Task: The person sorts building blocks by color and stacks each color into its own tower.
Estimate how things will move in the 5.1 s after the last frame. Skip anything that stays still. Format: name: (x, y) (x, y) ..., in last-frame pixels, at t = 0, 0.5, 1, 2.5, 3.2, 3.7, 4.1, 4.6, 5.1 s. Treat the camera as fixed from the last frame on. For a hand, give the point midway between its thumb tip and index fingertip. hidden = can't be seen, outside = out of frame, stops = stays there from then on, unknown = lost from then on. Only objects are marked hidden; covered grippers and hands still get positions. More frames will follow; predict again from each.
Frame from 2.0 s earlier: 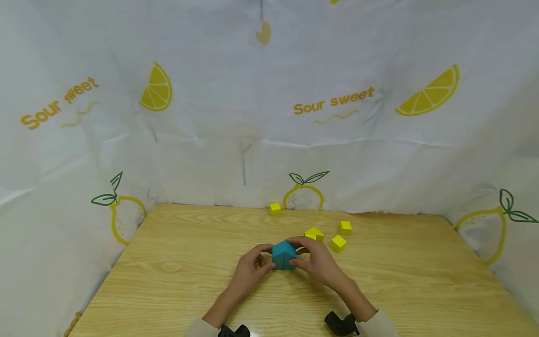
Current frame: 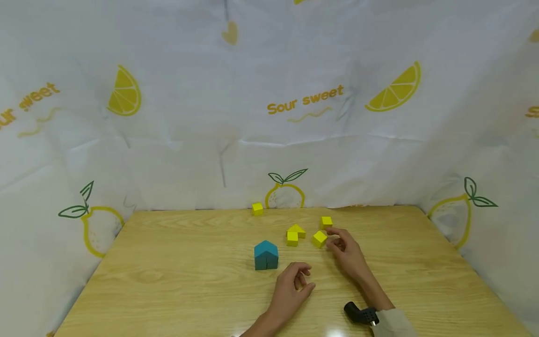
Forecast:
yellow cube: (320, 239) (318, 241) (314, 248) (302, 279) (300, 273) stops
left hand: (320, 277) (319, 265) (315, 265) (306, 281) (304, 274) (305, 275) (304, 274) stops
right hand: (334, 237) (327, 239) (323, 249) (311, 281) (310, 275) (308, 244) (303, 240) stops

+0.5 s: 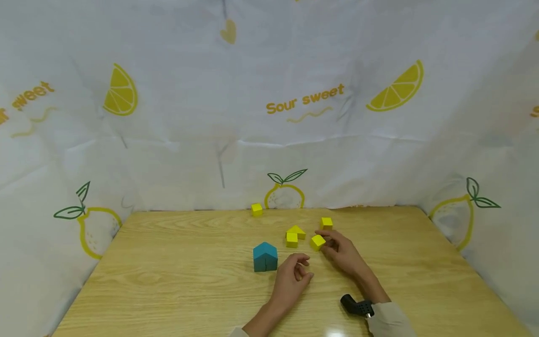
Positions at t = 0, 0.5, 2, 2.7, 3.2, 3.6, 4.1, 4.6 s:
yellow cube: (318, 242) (314, 250) (302, 281) (300, 275) stops
left hand: (319, 267) (315, 267) (306, 283) (304, 276) (305, 277) (303, 275) stops
right hand: (327, 240) (323, 250) (311, 283) (309, 277) (307, 245) (302, 241) stops

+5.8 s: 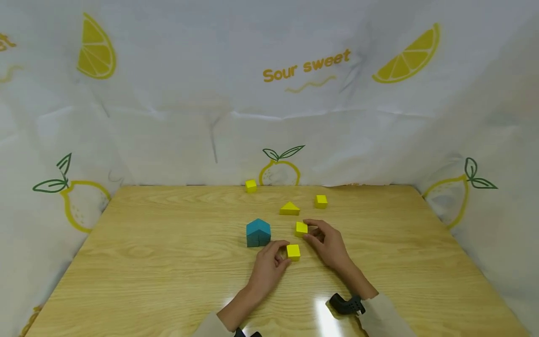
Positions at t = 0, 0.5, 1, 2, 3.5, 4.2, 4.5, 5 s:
yellow cube: (302, 229) (309, 242) (307, 252) stops
right hand: (311, 230) (318, 242) (317, 251) (315, 252) (330, 201) (329, 203) (330, 204) (328, 207)

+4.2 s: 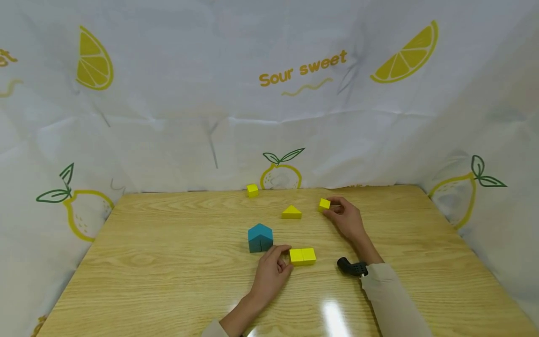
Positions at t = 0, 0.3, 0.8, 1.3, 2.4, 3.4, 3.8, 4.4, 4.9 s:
yellow cube: (324, 205) (324, 207) (322, 209) (320, 222) (299, 250) stops
right hand: (332, 205) (332, 207) (331, 210) (330, 224) (308, 251) (306, 251) (306, 251) (307, 246) (304, 221)

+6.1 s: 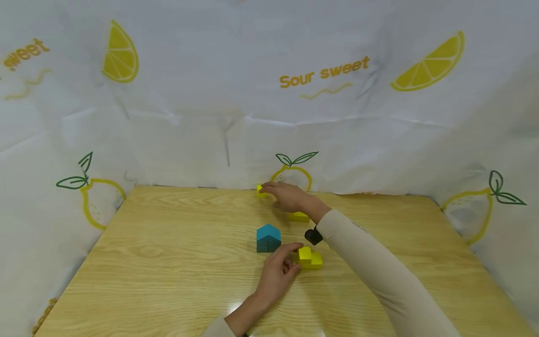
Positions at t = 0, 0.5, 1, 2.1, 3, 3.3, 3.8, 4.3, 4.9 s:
yellow cube: (261, 190) (263, 192) (271, 200) (282, 208) (290, 202) (300, 211) (314, 238) (320, 253) (319, 255)
right hand: (273, 198) (277, 200) (283, 204) (286, 207) (296, 203) (307, 211) (320, 239) (327, 253) (325, 257)

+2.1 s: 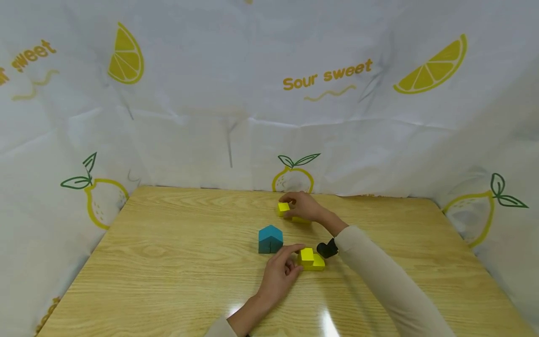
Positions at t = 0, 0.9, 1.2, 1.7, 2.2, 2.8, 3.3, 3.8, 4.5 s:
yellow cube: (284, 209) (292, 204) (303, 212) (316, 239) (322, 254) stops
right hand: (288, 208) (298, 205) (309, 212) (323, 240) (329, 255) (327, 258) (327, 258) (326, 258) (338, 232)

